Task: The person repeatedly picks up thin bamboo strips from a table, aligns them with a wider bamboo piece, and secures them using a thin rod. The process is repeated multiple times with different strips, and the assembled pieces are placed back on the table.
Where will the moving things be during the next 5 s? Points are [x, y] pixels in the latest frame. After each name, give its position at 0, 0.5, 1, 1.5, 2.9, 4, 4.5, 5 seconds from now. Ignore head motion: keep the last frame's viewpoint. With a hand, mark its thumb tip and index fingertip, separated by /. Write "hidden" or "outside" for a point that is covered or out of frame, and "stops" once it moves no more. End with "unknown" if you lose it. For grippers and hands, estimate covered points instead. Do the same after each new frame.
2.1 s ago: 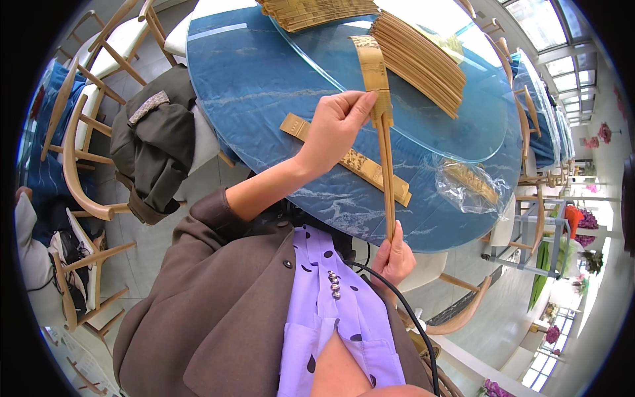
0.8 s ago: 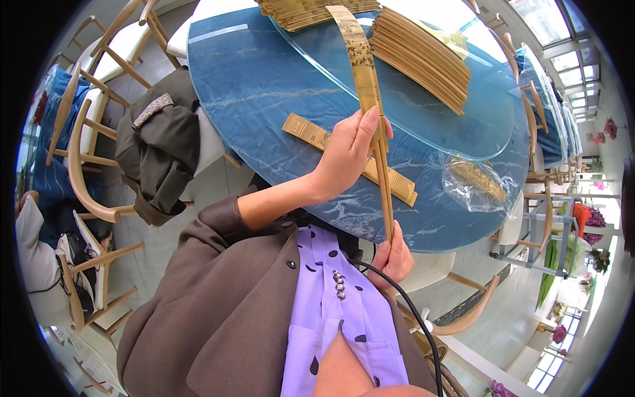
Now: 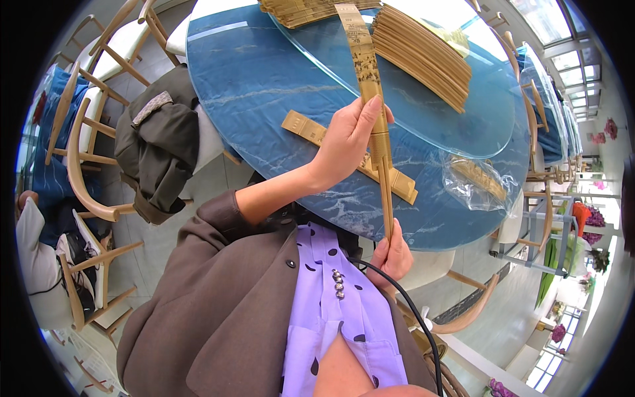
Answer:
gold paper chopstick sleeve: [367, 77] [367, 86] [372, 104] [360, 102] [367, 124] [361, 128] [368, 135] [365, 142]
pair of bamboo chopsticks: [384, 171] [382, 165] [382, 166] [374, 155] [374, 155] hidden hidden hidden
left hand: [375, 96]/[385, 121] [368, 99]/[384, 127] [376, 116]/[388, 139] [362, 93]/[374, 114] [362, 108]/[373, 129] [363, 99]/[366, 122] [373, 114]/[369, 137] [372, 121]/[366, 143]
right hand: [381, 235]/[397, 218] [380, 235]/[397, 216] [379, 235]/[394, 216] [384, 222]/[394, 206] [381, 223]/[388, 210] [362, 220]/[372, 219] [340, 226]/[354, 203] [339, 226]/[342, 206]

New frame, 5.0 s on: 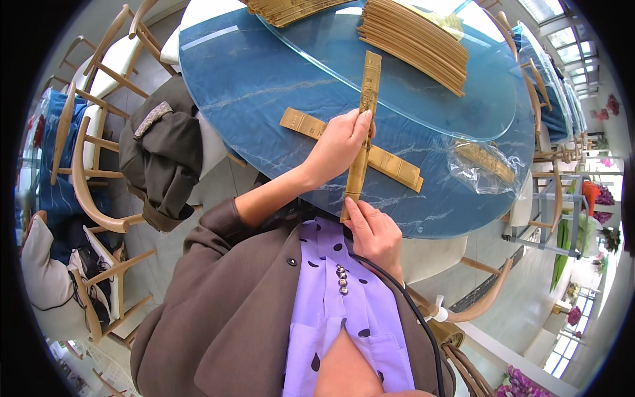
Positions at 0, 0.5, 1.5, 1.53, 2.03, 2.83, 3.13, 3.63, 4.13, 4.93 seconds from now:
gold paper chopstick sleeve: [365, 133] [369, 129] outside outside outside hidden hidden hidden hidden hidden
pair of bamboo chopsticks: hidden hidden hidden hidden hidden [414, 61] [411, 71] [407, 79] [400, 94] [407, 110]
left hand: [371, 111]/[367, 134] [372, 128]/[369, 144] outside outside outside [372, 181]/[385, 161] [368, 177]/[381, 158] [369, 174]/[381, 155] [354, 87]/[340, 54] [355, 97]/[362, 88]
right hand: [346, 219]/[347, 198] [351, 216]/[351, 200] [375, 192]/[380, 178] [376, 192]/[381, 178] [384, 188]/[387, 178] [411, 66]/[417, 60] [405, 70]/[416, 68] [398, 76]/[407, 73] [383, 89]/[391, 84] [377, 102]/[390, 96]

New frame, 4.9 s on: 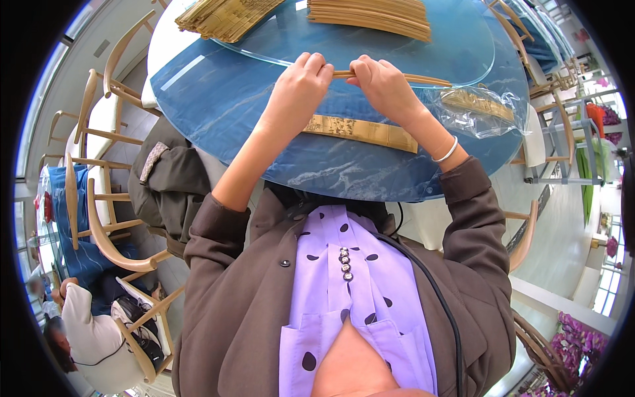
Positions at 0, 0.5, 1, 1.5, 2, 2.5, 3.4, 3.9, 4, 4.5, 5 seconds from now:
pair of bamboo chopsticks: [377, 76] [439, 134] [432, 146] [432, 149] [436, 146] [430, 147] [427, 150] [422, 154] [422, 152] [425, 152] [440, 146]
left hand: [323, 81]/[327, 71] [392, 148]/[391, 120] [384, 144]/[383, 126] [390, 149]/[402, 124] [386, 148]/[399, 129] [384, 149]/[387, 138] [389, 159]/[385, 138] [384, 161]/[382, 142] [380, 157]/[383, 140] [381, 154]/[389, 139] [379, 145]/[385, 123]
right hand: [347, 79]/[357, 69] [436, 123]/[432, 131] [410, 141]/[409, 134] [408, 141]/[408, 139] [410, 148]/[402, 139] [404, 151]/[396, 150] [396, 149]/[394, 144] [393, 159]/[389, 154] [393, 159]/[391, 154] [394, 155]/[392, 151] [425, 137]/[430, 148]

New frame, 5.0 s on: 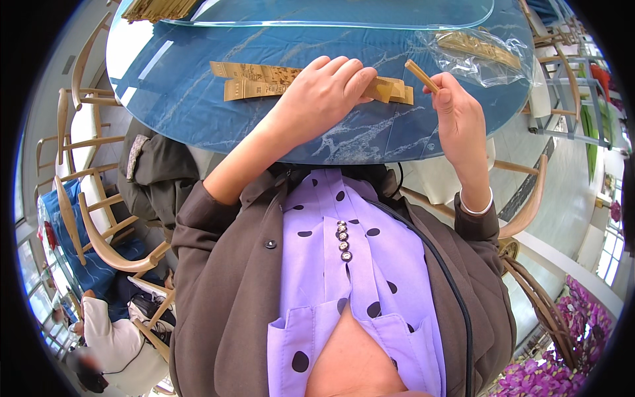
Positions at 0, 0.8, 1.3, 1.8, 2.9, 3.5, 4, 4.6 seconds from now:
gold paper chopstick sleeve: [296, 78] [295, 77] [337, 57] [306, 52] [245, 27] [248, 37] [233, 34] [232, 38]
pair of bamboo chopsticks: [442, 97] [448, 111] [441, 107] [399, 113] [367, 93] [365, 99] stops
left hand: [366, 99]/[371, 72] [367, 95]/[368, 71] [375, 96]/[360, 63] [347, 74]/[340, 104] [272, 32]/[309, 45] [266, 46]/[301, 49] [259, 45]/[284, 62] [251, 48]/[277, 56]
right hand: [422, 86]/[429, 99] [400, 99]/[428, 108] [396, 94]/[416, 101] [370, 102]/[380, 92] [420, 160]/[421, 145] [415, 159]/[417, 144] [414, 163]/[413, 148] [413, 166]/[410, 147]

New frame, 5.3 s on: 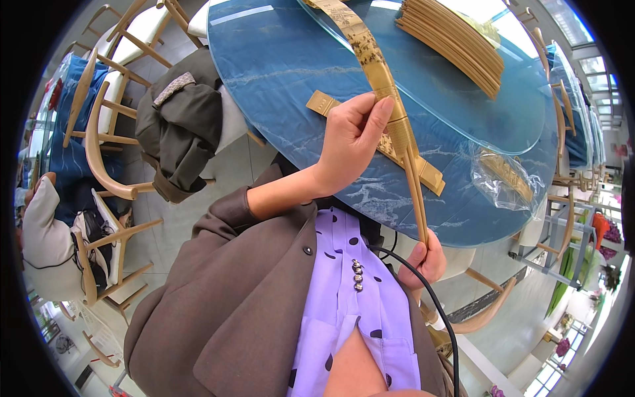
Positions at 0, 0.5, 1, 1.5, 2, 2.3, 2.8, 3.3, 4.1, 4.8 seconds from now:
gold paper chopstick sleeve: [375, 67] [378, 75] [372, 85] [378, 95] [381, 103] [380, 106] [386, 112] [377, 94] [382, 109] [377, 120]
pair of bamboo chopsticks: [413, 173] [412, 173] [405, 172] [407, 171] [407, 172] [404, 172] [405, 173] [397, 156] [401, 163] [392, 160]
left hand: [390, 103]/[391, 121] [385, 104]/[379, 124] [385, 99]/[399, 124] [389, 111]/[408, 136] [389, 112]/[405, 132] [385, 105]/[398, 124] [390, 109]/[400, 127] [376, 86]/[379, 113] [375, 95]/[375, 118] [366, 83]/[383, 106]
right hand: [418, 240]/[423, 227] [417, 238]/[422, 224] [413, 237]/[419, 225] [414, 233]/[421, 220] [414, 232]/[418, 219] [413, 230]/[416, 218] [409, 227]/[417, 218] [410, 224]/[407, 222] [412, 224]/[409, 222] [405, 223]/[406, 218]

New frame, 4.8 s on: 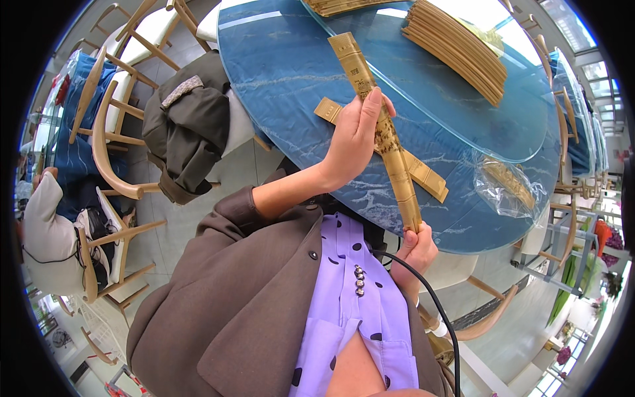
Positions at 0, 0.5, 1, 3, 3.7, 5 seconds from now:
gold paper chopstick sleeve: [383, 127] [378, 120] [386, 132] [386, 127] [400, 121] outside
left hand: [373, 91]/[389, 114] [376, 77]/[384, 102] [389, 81]/[393, 106] [389, 87]/[397, 111] [405, 112]/[406, 135] outside
right hand: [408, 228]/[410, 224] [391, 221]/[405, 210] [379, 225]/[393, 209] [374, 217]/[381, 205] [373, 212]/[382, 201] [410, 181]/[414, 173]

